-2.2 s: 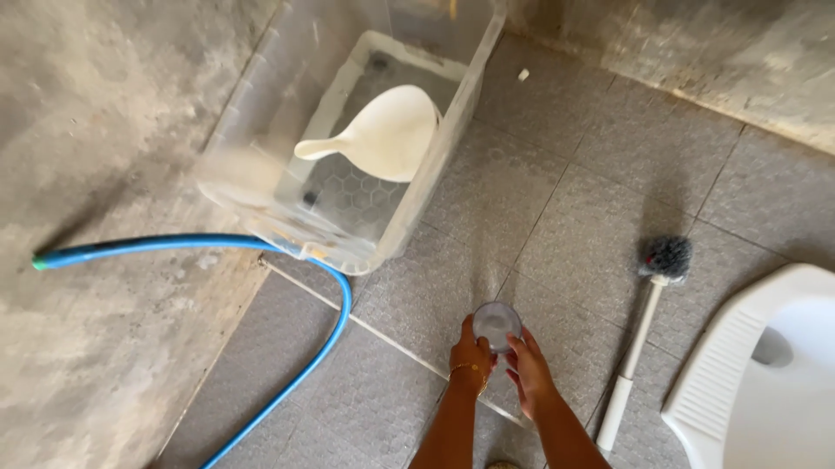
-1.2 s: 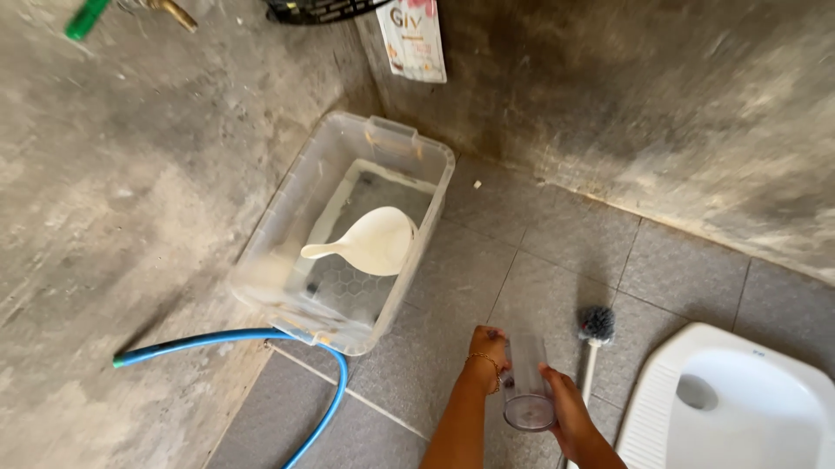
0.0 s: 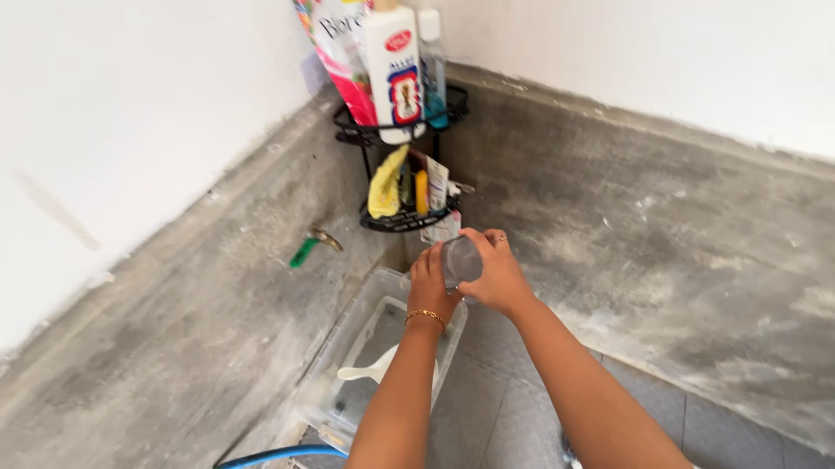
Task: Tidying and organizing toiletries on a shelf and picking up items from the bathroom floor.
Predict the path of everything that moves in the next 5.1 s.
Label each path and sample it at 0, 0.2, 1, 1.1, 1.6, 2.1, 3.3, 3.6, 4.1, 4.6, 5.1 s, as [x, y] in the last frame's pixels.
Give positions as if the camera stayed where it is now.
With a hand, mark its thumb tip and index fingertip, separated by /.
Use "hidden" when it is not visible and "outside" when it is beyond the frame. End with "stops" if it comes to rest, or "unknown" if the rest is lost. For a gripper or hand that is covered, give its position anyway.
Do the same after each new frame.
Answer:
clear plastic cup: [461, 262] [445, 225] [401, 192] [399, 195] [402, 204] [406, 198] [409, 198] [409, 203] [413, 200] [416, 193] [400, 198]
pink toothbrush: [462, 188] [462, 188] [462, 188] [462, 188] [462, 188] [462, 188] [469, 196] [464, 194] [479, 144] [436, 163] [415, 188]
left hand: [464, 291]/[439, 241] [448, 257]/[420, 209] [409, 204]/[380, 187] [407, 208]/[381, 193] [408, 226]/[389, 220] [395, 235]/[381, 218] [424, 218]/[385, 193] [424, 225]/[386, 192] [426, 223]/[389, 195] [433, 215]/[393, 189] [419, 216]/[380, 193]
right hand: [463, 288]/[464, 232] [445, 247]/[444, 194] [405, 200]/[405, 176] [403, 201]/[405, 178] [412, 207]/[393, 181] [418, 211]/[404, 169] [467, 206]/[475, 188] [465, 198]/[473, 194] [496, 119]/[501, 125] [459, 130]/[460, 132] [464, 208]/[469, 203]

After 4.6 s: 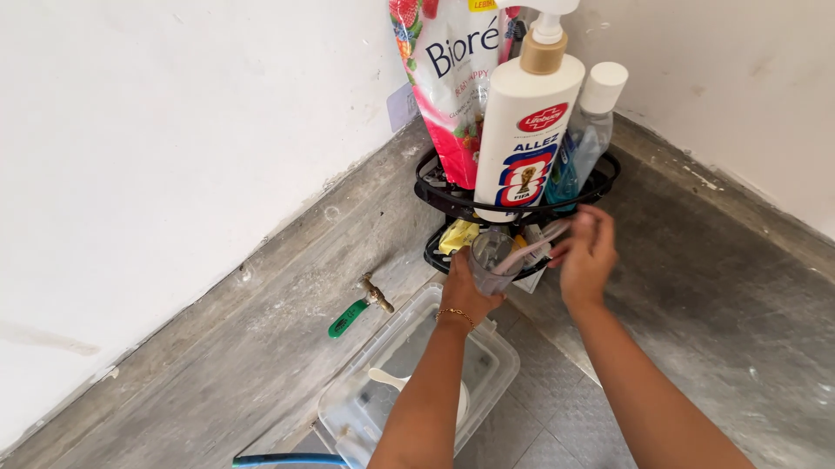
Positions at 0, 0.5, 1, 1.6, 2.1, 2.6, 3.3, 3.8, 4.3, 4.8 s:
clear plastic cup: [493, 262] [472, 257] [473, 252] [485, 260] [498, 265] [544, 270] [525, 188] [540, 192] [542, 189] [543, 186]
pink toothbrush: [530, 248] [492, 251] [489, 243] [503, 249] [538, 254] [602, 269] [618, 148] [628, 155] [625, 147] [629, 141]
Pepsodent toothpaste tube: [538, 244] [549, 241] [551, 242] [622, 229] [512, 251] [571, 255] [555, 187] [568, 193] [568, 189] [570, 181]
left hand: [505, 299]/[465, 246] [488, 289]/[449, 243] [490, 281]/[451, 235] [495, 292]/[458, 247] [499, 296]/[467, 245] [544, 317]/[511, 236] [539, 246]/[485, 149] [553, 249]/[502, 157] [557, 243]/[506, 151] [559, 243]/[500, 151]
right hand: [576, 214]/[577, 212] [548, 255]/[557, 248] [559, 253]/[568, 245] [726, 236]/[709, 231] [599, 244]/[579, 241] [666, 143]/[658, 132] [584, 87]/[565, 103] [560, 123]/[543, 138] [552, 121]/[533, 128] [570, 62]/[550, 62]

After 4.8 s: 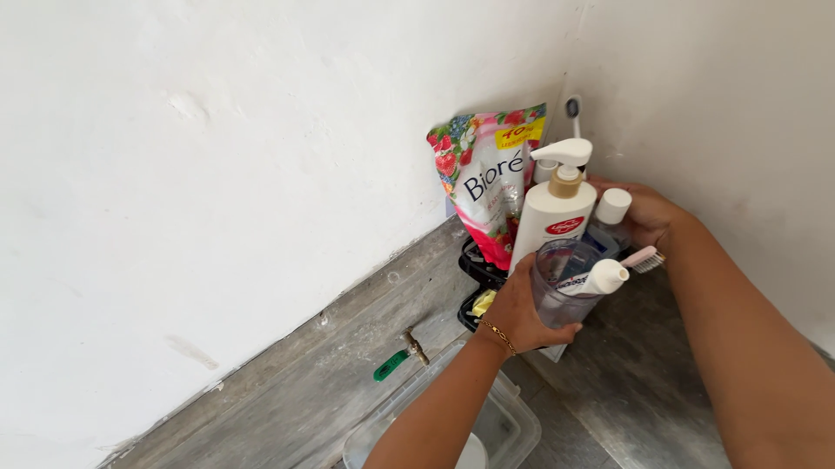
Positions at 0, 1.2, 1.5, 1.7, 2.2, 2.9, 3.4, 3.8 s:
clear plastic cup: [565, 283] [560, 316] [543, 348] [544, 372] [523, 345] [517, 309] [527, 320] [525, 319]
pink toothbrush: [633, 261] [631, 311] [606, 345] [599, 376] [562, 366] [555, 333] [551, 314] [558, 312]
Pepsodent toothpaste tube: [588, 280] [585, 308] [567, 345] [563, 377] [533, 355] [526, 302] [533, 318] [540, 318]
black and white toothbrush: [575, 128] [576, 257] [570, 300] [575, 336] [546, 328] [533, 310] [525, 298] [533, 298]
left hand: [576, 331]/[532, 251] [567, 360]/[525, 278] [549, 391]/[513, 311] [549, 413]/[517, 336] [529, 369]/[512, 311] [517, 328]/[494, 293] [511, 341]/[498, 319] [508, 349]/[499, 323]
right hand: [592, 187]/[576, 182] [590, 283]/[575, 267] [625, 283]/[589, 283] [608, 339]/[580, 332] [528, 373]/[541, 314] [509, 318]/[545, 291] [503, 326]/[542, 317] [508, 341]/[546, 324]

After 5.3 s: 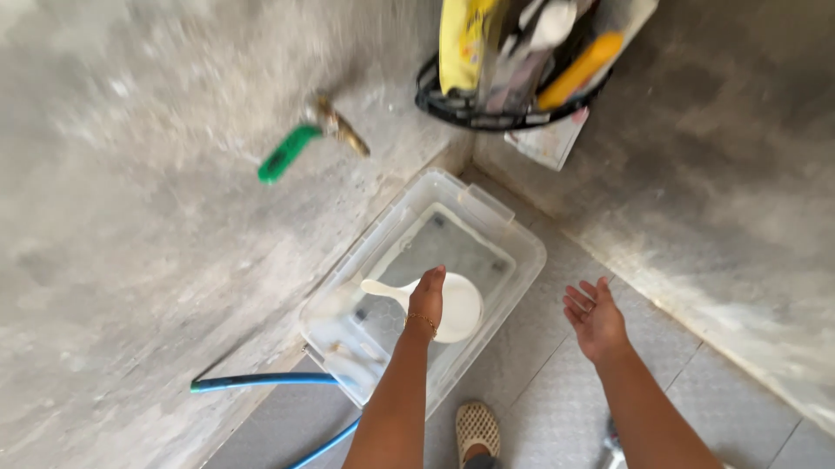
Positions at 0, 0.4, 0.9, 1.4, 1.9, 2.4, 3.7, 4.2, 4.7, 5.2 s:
Pepsodent toothpaste tube: [544, 34] [544, 34] [544, 34] [544, 34] [544, 34] [544, 34] [544, 34] [544, 34] [544, 34] [546, 72]
small white toothpaste cap: hidden hidden [511, 224] [511, 224] [511, 224] [511, 224] [566, 235] [605, 204] [641, 97] [565, 52]
left hand: [441, 266]/[439, 267] [451, 261]/[453, 255] [512, 177]/[511, 175] [521, 181]/[522, 179] [510, 168]/[495, 177] [528, 172]/[505, 175] [539, 174]/[529, 174] [529, 207]/[527, 199] [493, 132]/[485, 112] [534, 86]/[528, 71]
right hand: [605, 278]/[579, 282] [602, 288]/[571, 290] [615, 243]/[582, 249] [579, 219]/[553, 228] [533, 230]/[535, 230] [514, 248]/[506, 236] [563, 238]/[567, 234] [599, 208]/[602, 203] [644, 97]/[660, 75] [569, 62]/[565, 35]

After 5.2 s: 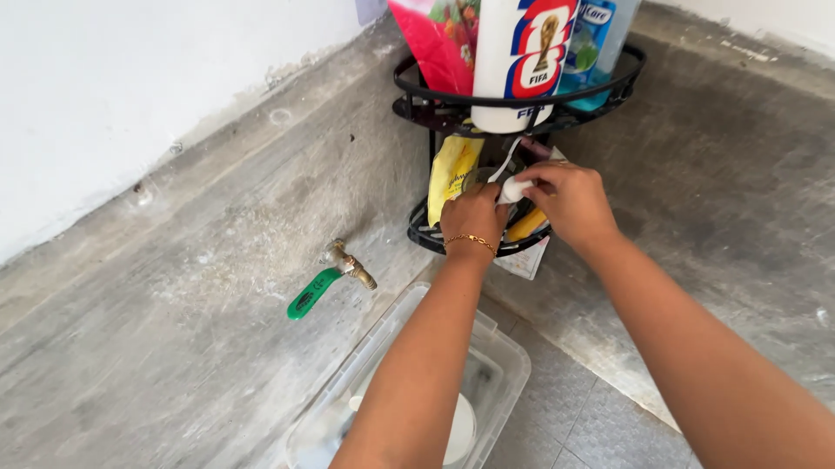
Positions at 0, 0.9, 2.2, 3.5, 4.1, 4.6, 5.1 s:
Pepsodent toothpaste tube: [509, 194] [505, 202] [512, 235] hidden hidden hidden hidden
left hand: [502, 207]/[496, 196] [499, 210]/[493, 204] [77, 452]/[179, 429] unknown
right hand: [525, 192]/[520, 175] [519, 201]/[519, 187] [402, 335]/[352, 362] unknown

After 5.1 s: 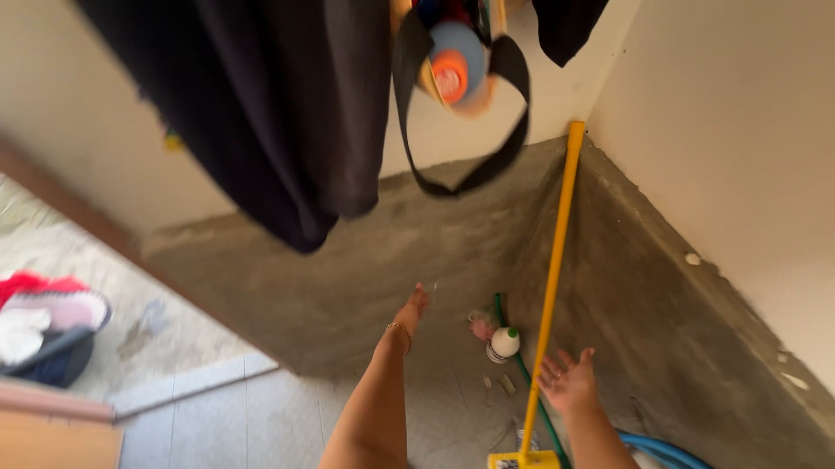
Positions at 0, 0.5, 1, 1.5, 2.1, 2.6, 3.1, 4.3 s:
white Bayclin bottle with green cap: [504, 344] [504, 344] [504, 344] [495, 345] [491, 356] [486, 357] [513, 303] [698, 129]
crumpled pink and green plastic bundle: [480, 326] [480, 326] [480, 326] [480, 326] [465, 339] [455, 351] [474, 315] [469, 257]
left hand: [420, 285]/[427, 295] [441, 291]/[441, 295] [457, 329]/[454, 328] [471, 343]/[472, 336] [472, 350]/[466, 343] [467, 329]/[467, 326] [489, 282]/[493, 275] [480, 188]/[480, 179]
right hand: [591, 347]/[557, 349] [533, 327]/[518, 331] [501, 349]/[512, 357] [494, 341]/[513, 338] [495, 355]/[513, 353] [486, 352]/[507, 343] [519, 271]/[550, 265] outside

